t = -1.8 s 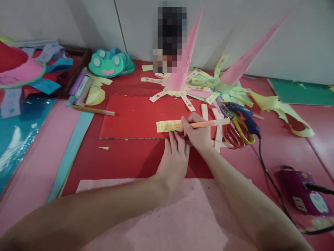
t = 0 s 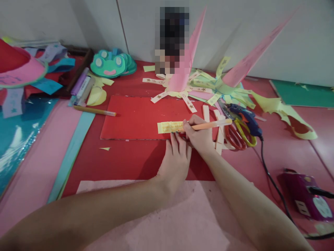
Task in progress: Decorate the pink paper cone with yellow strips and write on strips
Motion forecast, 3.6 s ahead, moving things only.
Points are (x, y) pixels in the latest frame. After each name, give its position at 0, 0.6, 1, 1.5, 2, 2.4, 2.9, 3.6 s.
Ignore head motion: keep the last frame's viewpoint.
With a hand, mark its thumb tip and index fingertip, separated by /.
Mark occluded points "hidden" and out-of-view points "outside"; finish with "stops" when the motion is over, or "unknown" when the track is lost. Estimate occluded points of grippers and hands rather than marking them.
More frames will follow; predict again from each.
orange pen: (208, 125) (209, 125) (208, 126) (216, 124) (214, 126) (214, 125) (211, 127) (208, 126)
right hand: (184, 121)/(192, 131) (184, 120)/(192, 131) (185, 121)/(194, 131) (195, 113)/(197, 124) (192, 115)/(193, 126) (192, 115)/(194, 126) (187, 117)/(192, 128) (184, 119)/(190, 130)

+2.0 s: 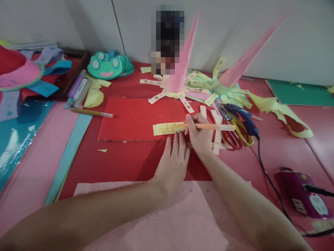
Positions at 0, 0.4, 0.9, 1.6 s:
right hand: (188, 116)/(190, 127) (188, 116)/(191, 127) (183, 118)/(188, 128) (180, 120)/(187, 130)

